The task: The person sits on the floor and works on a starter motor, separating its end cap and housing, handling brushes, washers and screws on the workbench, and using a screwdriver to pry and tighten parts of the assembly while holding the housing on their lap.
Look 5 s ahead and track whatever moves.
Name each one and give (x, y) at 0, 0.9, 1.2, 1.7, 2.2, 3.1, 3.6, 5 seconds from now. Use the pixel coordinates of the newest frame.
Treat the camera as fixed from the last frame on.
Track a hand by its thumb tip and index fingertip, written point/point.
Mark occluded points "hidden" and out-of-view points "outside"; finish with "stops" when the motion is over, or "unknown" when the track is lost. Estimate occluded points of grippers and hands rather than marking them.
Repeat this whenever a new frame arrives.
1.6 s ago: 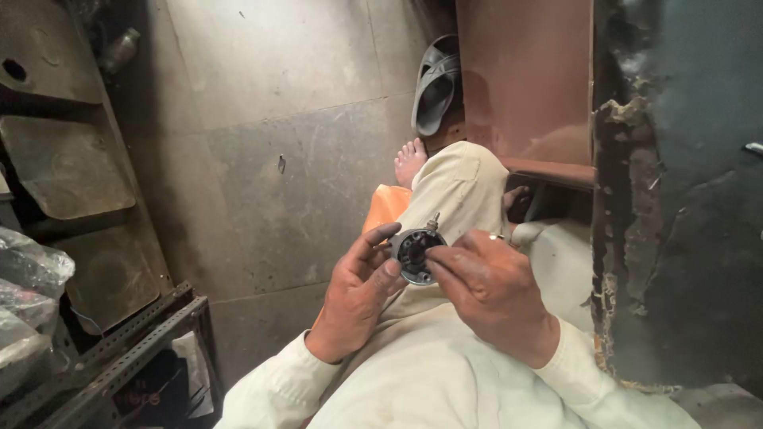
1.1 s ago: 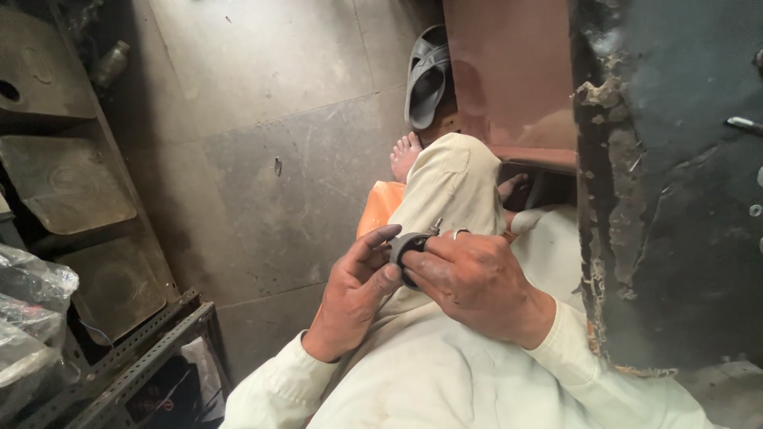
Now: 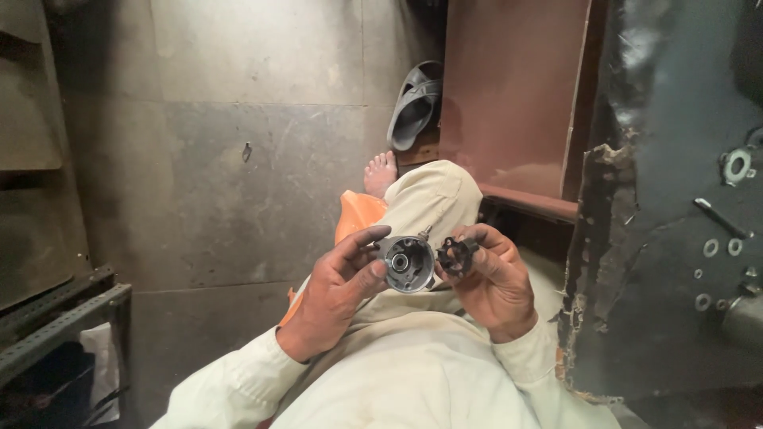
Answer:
black brush holder ring: (455, 257) (452, 249) (465, 241) (465, 240) (455, 244) (452, 251) (454, 249) (419, 268)
right hand: (483, 253)/(465, 238) (479, 244)/(461, 235) (494, 238)/(477, 230) (493, 236)/(478, 225) (482, 238)/(465, 228) (478, 246)/(462, 233) (480, 244)/(464, 232) (430, 292)/(433, 267)

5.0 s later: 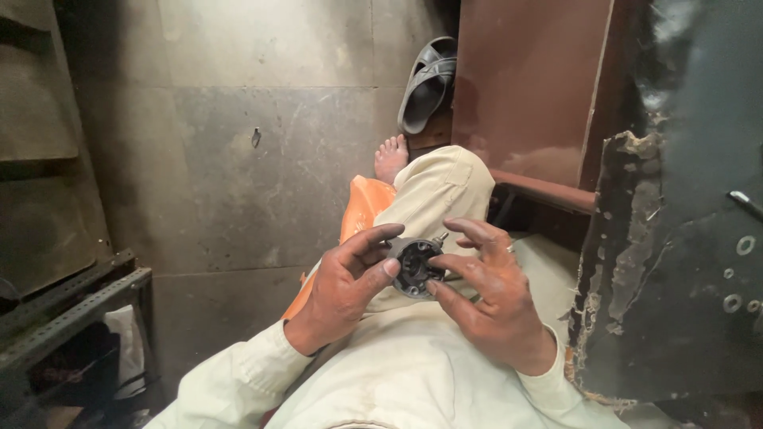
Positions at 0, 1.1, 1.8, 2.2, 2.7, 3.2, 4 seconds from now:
round metal motor end cap: (417, 267) (416, 263) (413, 255) (413, 254) (414, 259) (415, 268) (386, 270)
black brush holder ring: (420, 265) (423, 260) (420, 254) (420, 254) (437, 257) (446, 270) outside
left hand: (393, 266)/(401, 231) (397, 265)/(402, 228) (388, 247)/(401, 221) (384, 246)/(401, 218) (398, 265)/(404, 225) (401, 268)/(408, 229) (355, 259)/(391, 236)
right hand: (431, 289)/(434, 263) (438, 264)/(439, 225) (442, 251)/(439, 223) (451, 266)/(454, 251) (422, 284)/(421, 260) (426, 283)/(430, 268) (687, 411)/(758, 412)

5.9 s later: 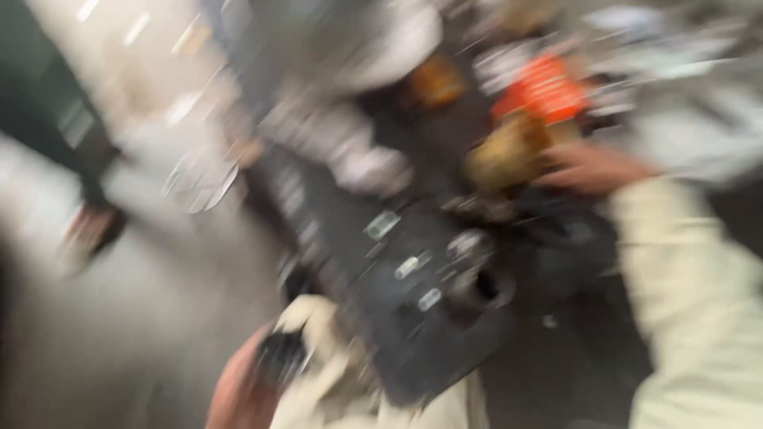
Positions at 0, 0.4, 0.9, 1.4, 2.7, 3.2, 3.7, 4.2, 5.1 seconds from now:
round metal motor end cap: (281, 357) (289, 355) (293, 364) (295, 389) (279, 400) (282, 393) (285, 375) (286, 368) (288, 383)
left hand: (288, 377)/(310, 344) (255, 357)/(286, 327) (264, 367)/(287, 341) (269, 394)/(284, 363) (254, 399)/(276, 374) (243, 387)/(280, 366) (246, 369)/(288, 348) (248, 360)/(294, 348) (260, 377)/(288, 356)

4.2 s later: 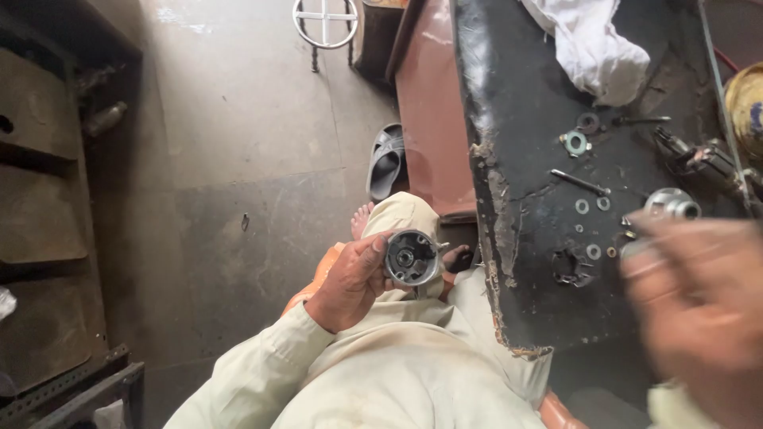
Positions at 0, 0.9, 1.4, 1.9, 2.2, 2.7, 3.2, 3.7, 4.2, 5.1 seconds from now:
round metal motor end cap: (410, 257) (406, 271) (395, 250) (413, 245) (432, 238) (436, 246) (435, 248) (435, 248) (433, 248) (419, 241)
long metal bolt: (579, 182) (579, 182) (579, 182) (579, 171) (536, 204) (468, 257) (467, 236) hidden hidden (579, 208)
left hand: (377, 239)/(417, 238) (384, 258)/(405, 242) (366, 236)/(399, 221) (383, 231)/(411, 217) (399, 230)/(429, 224) (403, 235)/(431, 227) (406, 238)/(429, 231) (417, 244)/(434, 232) (413, 237)/(430, 228) (386, 222)/(416, 212)
right hand: (599, 270)/(604, 239) (432, 317)/(419, 275) (625, 243)/(637, 222) (581, 188)/(590, 177) (554, 223)/(555, 210) (481, 275)/(484, 257) (464, 266)/(459, 247) (461, 261)/(457, 250) (463, 262)/(455, 246) (570, 219)/(580, 214)

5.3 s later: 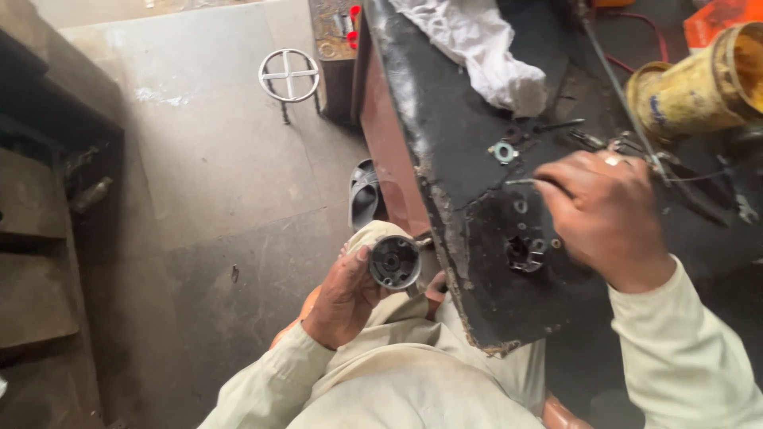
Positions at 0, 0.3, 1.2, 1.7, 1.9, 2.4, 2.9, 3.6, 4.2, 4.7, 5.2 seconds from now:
round metal motor end cap: (395, 262) (387, 262) (391, 270) (456, 345) (497, 376) (497, 342) (424, 280) (388, 274) (399, 277) (412, 293) (416, 294)
black brush holder ring: (525, 253) (525, 253) (634, 325) (552, 265) (542, 266) (546, 261) (528, 301) (520, 296) (483, 296) (416, 292) (419, 294)
long metal bolt: (528, 182) (538, 177) (555, 168) stops
left hand: (362, 246)/(393, 234) (355, 251)/(391, 242) (357, 255)/(393, 245) (436, 313)/(460, 271) (486, 347)/(513, 288) (474, 316)/(498, 281) (418, 283)/(430, 253) (394, 274)/(398, 253) (387, 254)/(406, 253) (398, 271)/(418, 264) (404, 273)/(424, 267)
right hand: (542, 189)/(544, 181) (562, 171)/(566, 156) (641, 349)/(635, 272) (579, 297)/(564, 242) (569, 300)/(559, 242) (569, 297)/(560, 243) (544, 331)/(538, 275) (539, 321)/(527, 271) (502, 320)/(492, 268) (422, 324)/(420, 275) (423, 322)/(424, 278)

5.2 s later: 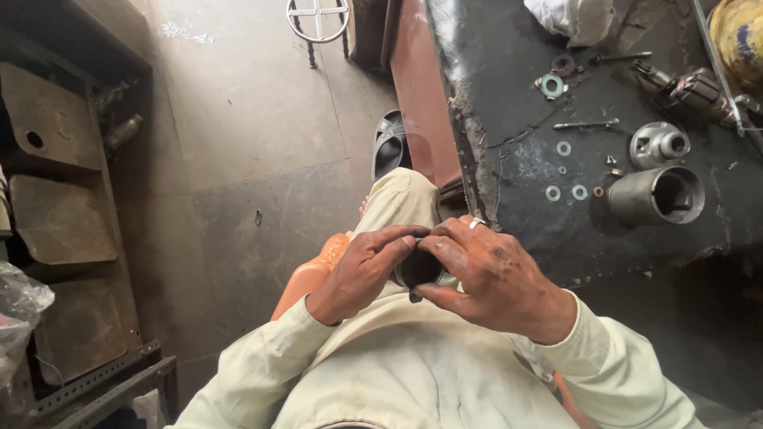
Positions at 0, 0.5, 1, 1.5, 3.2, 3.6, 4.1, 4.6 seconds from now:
round metal motor end cap: (420, 263) (416, 264) (412, 268) (405, 277) (484, 188) (545, 162) (540, 165) (538, 172)
black brush holder ring: (423, 263) (419, 264) (414, 268) (407, 277) (485, 189) (550, 162) (544, 163) (538, 170)
white cloth rag: (570, 18) (570, 18) (570, 18) (570, 18) (570, 18) (570, 18) outside outside
left hand: (408, 241)/(430, 237) (401, 242)/(424, 237) (398, 246)/(420, 239) (399, 248)/(422, 252) (467, 193)/(469, 158) (539, 160)/(524, 121) (541, 165)/(526, 142) (531, 202)/(516, 144)
right hand: (424, 292)/(428, 246) (431, 293)/(429, 276) (425, 291)/(423, 284) (434, 304)/(423, 289) outside outside (621, 6)/(615, 13) (609, 37)/outside

